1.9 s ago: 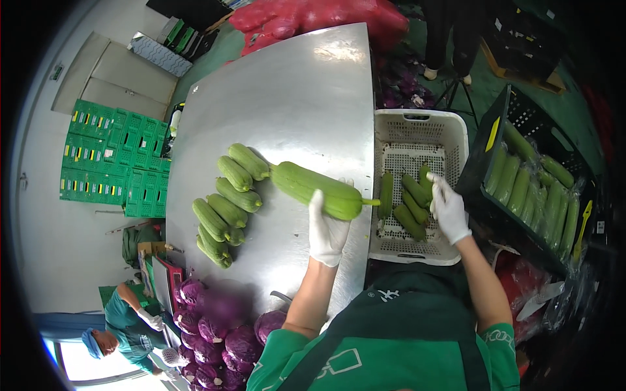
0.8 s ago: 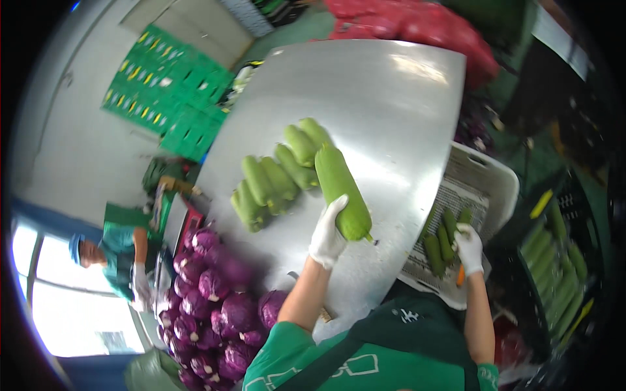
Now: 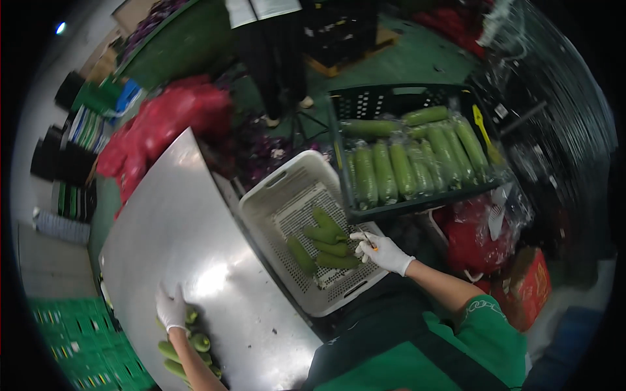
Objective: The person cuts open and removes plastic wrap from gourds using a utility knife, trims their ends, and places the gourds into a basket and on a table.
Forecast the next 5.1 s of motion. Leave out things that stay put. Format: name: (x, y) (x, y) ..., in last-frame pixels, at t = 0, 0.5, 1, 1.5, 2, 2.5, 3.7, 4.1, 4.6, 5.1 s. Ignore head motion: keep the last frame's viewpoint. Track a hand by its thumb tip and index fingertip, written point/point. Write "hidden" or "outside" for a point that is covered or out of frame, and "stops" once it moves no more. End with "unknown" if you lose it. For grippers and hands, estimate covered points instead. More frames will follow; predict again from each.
orange-handled knife: (370, 242) (451, 240) (453, 215) (379, 243) (333, 299) (335, 265) (292, 309) (328, 259) (278, 306) (308, 301)
green gourd: (384, 173) (384, 173) (376, 162) (323, 193) (262, 305) (258, 308) (251, 304) (251, 312) (262, 295) (280, 307)
clear plastic wrap: (384, 173) (384, 173) (376, 161) (314, 173) (263, 307) (259, 310) (243, 299) (249, 301) (252, 293) (253, 316)
left hand: (181, 285)/(163, 278) (365, 162)/(338, 160) (376, 143)/(372, 148) (291, 182)/(321, 161) (238, 302)/(241, 292) (235, 307)/(240, 300) (283, 327)/(280, 328) (256, 352)/(257, 355) (264, 339)/(262, 339) (221, 308)/(219, 312)
right hand: (360, 243)/(353, 243) (439, 229)/(434, 235) (444, 207)/(437, 213) (363, 250)/(356, 214) (326, 300)/(306, 292) (300, 263)/(282, 254) (292, 311)/(287, 310) (313, 247)/(314, 251) (275, 327)/(273, 282) (284, 313)/(282, 299)

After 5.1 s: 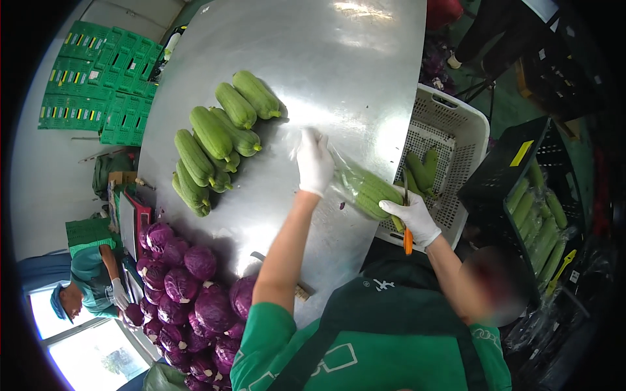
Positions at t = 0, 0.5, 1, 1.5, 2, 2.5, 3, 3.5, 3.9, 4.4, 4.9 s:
orange-handled knife: (407, 217) (439, 227) (522, 194) (573, 165) (481, 245) (472, 242) (463, 239) (455, 237) (489, 199) (492, 201) (450, 221)
green gourd: (372, 193) (405, 172) (410, 181) (405, 235) (448, 221) (436, 193) (438, 181) (436, 185) (430, 188) (411, 192) (388, 180)
clear plastic wrap: (344, 174) (338, 122) (434, 112) (521, 159) (507, 182) (539, 268) hidden hidden hidden hidden hidden
left hand: (321, 136)/(316, 137) (295, 120)/(282, 125) (418, 216)/(394, 167) (405, 265)/(405, 208) (451, 232)/(455, 205) (426, 164)/(465, 184) (431, 156)/(459, 160) (442, 190)/(441, 158) (430, 209)/(431, 165) (419, 231)/(428, 174) (357, 158)/(390, 154)
right hand: (380, 204)/(381, 189) (436, 198)/(426, 189) (456, 150)/(471, 130) (568, 154)/(569, 156) (496, 189)/(496, 178) (553, 286)/(552, 281) (495, 268)/(492, 254) (449, 230)/(451, 221) (475, 190)/(482, 169) (503, 151)/(491, 144) (434, 200)/(438, 190)

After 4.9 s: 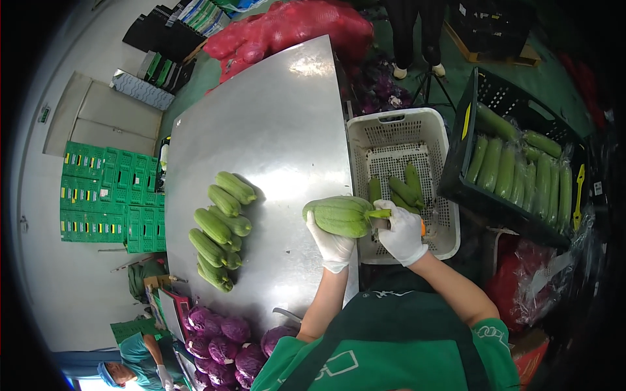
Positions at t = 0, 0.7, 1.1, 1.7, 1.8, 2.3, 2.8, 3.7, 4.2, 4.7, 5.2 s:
orange-handled knife: (403, 225) (412, 258) (403, 236) (408, 246) (416, 247) (485, 239) (519, 268) (524, 208) (423, 222) (390, 248) (420, 194)
green gourd: (339, 216) (299, 230) (263, 222) (238, 161) (251, 159) (245, 164) (238, 168) stops
green gourd: (490, 164) (490, 164) (490, 164) (490, 164) (490, 164) (490, 164) (474, 174) (486, 123) (338, 193) (310, 214) (319, 216)
clear plastic wrap: (490, 164) (490, 164) (490, 164) (490, 164) (490, 164) (490, 164) (474, 174) (488, 118) (338, 193) (313, 217) (320, 218)
left hand: (308, 211)/(334, 196) (271, 228)/(288, 209) (256, 214)/(262, 205) (244, 149)/(222, 161) (256, 146)/(229, 158) (324, 86)/(313, 68) (490, 170)/(467, 156) (477, 87)/(498, 110) (309, 177)/(332, 170) (280, 206)/(299, 193) (291, 207)/(315, 195)
right hand: (380, 215)/(377, 205) (397, 220)/(394, 219) (388, 208)/(383, 213) (393, 237)/(387, 238) (402, 233)/(397, 231) (480, 229)/(474, 221) (516, 258)/(514, 250) (506, 211)/(512, 180) (401, 227)/(403, 200) (382, 250)/(376, 222) (404, 190)/(408, 184)

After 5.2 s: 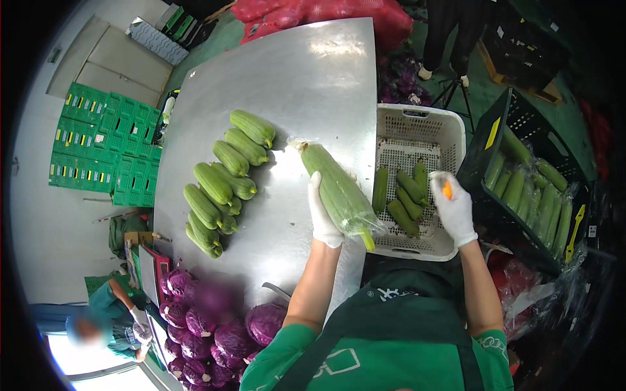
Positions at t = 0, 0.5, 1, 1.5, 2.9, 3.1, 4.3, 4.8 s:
orange-handled knife: (446, 188) (381, 212) (360, 222) (388, 203) (365, 201) (377, 169) (567, 317) (484, 228)
green gourd: (337, 191) (345, 186) (332, 179) (332, 182) (334, 189) (342, 196) (418, 224) (407, 225)
clear plastic wrap: (339, 193) (342, 180) (332, 174) (336, 183) (334, 181) (352, 180) (536, 296) hidden
left hand: (314, 174)/(340, 167) (328, 176)/(335, 173) (348, 230)/(343, 223) (330, 230)/(332, 234) (347, 210)/(341, 204) (342, 216)/(347, 206) (379, 227)/(410, 213) (387, 240)/(396, 206)
right hand: (433, 180)/(435, 176) (377, 215)/(376, 208) (361, 224)/(359, 218) (371, 208)/(371, 212) (347, 204)/(354, 207) (362, 169)/(365, 170) (566, 310)/(568, 315) (470, 219)/(465, 221)

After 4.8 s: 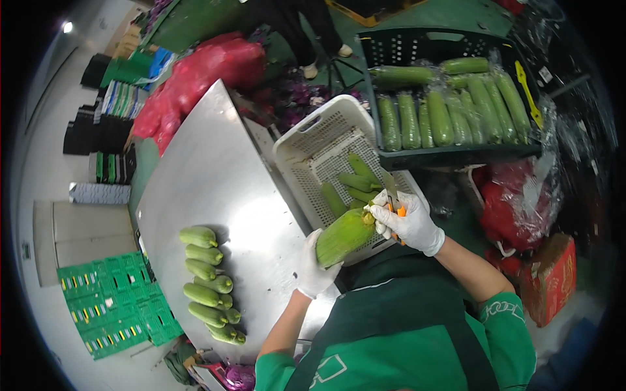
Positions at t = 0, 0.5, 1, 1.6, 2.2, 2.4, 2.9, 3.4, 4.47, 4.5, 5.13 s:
orange-handled knife: (395, 203) (369, 209) (338, 206) (365, 191) (338, 217) (341, 215) (338, 194) (301, 273) (374, 223) (374, 222) (401, 209)
green gourd: (345, 236) (330, 237) (312, 242) (280, 223) (284, 231) (277, 236) (242, 271) (238, 273) (177, 277) (180, 274) (202, 256)
left hand: (338, 259)/(320, 232) (350, 251)/(331, 219) (343, 277)/(343, 225) (281, 227)/(300, 205) (274, 231)/(295, 209) (271, 236)/(288, 215) (242, 284)/(255, 257) (244, 284)/(249, 255) (184, 262)/(182, 271) (182, 262)/(179, 273) (193, 226)/(182, 224)
right hand: (372, 209)/(370, 212) (347, 216)/(339, 214) (323, 224)/(310, 209) (349, 189)/(340, 178) (335, 212)/(317, 194) (334, 215)/(319, 195) (325, 194)/(326, 191) (277, 272)/(290, 285) (355, 217)/(357, 221) (356, 217)/(357, 222) (390, 210)/(389, 215)

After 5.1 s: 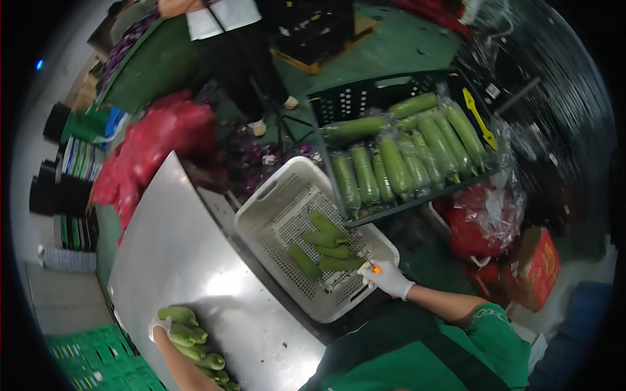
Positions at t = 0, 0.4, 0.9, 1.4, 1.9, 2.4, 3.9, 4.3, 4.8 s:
orange-handled knife: (373, 266) (430, 242) (450, 238) (417, 224) (324, 296) (304, 250) (321, 282) (289, 300) (306, 224)
green gourd: (395, 167) (395, 167) (394, 167) (327, 156) (231, 304) (257, 316) (267, 315) (274, 314) (272, 320)
clear plastic wrap: (395, 167) (395, 167) (395, 166) (324, 148) (215, 308) (239, 321) (253, 314) (249, 308) (245, 249)
left hand: (170, 303)/(159, 302) (371, 152)/(360, 139) (398, 161)/(395, 164) (306, 155)/(325, 143) (215, 297)/(217, 286) (241, 314)/(241, 313) (271, 352)/(271, 357) (284, 332)/(264, 336) (261, 338)/(263, 324)
right hand: (363, 269)/(362, 274) (418, 238)/(413, 239) (440, 230)/(435, 230) (399, 226)/(394, 212) (321, 290)/(303, 284) (300, 254)/(296, 246) (308, 283)/(309, 284) (276, 305)/(279, 303) (287, 218)/(287, 212)

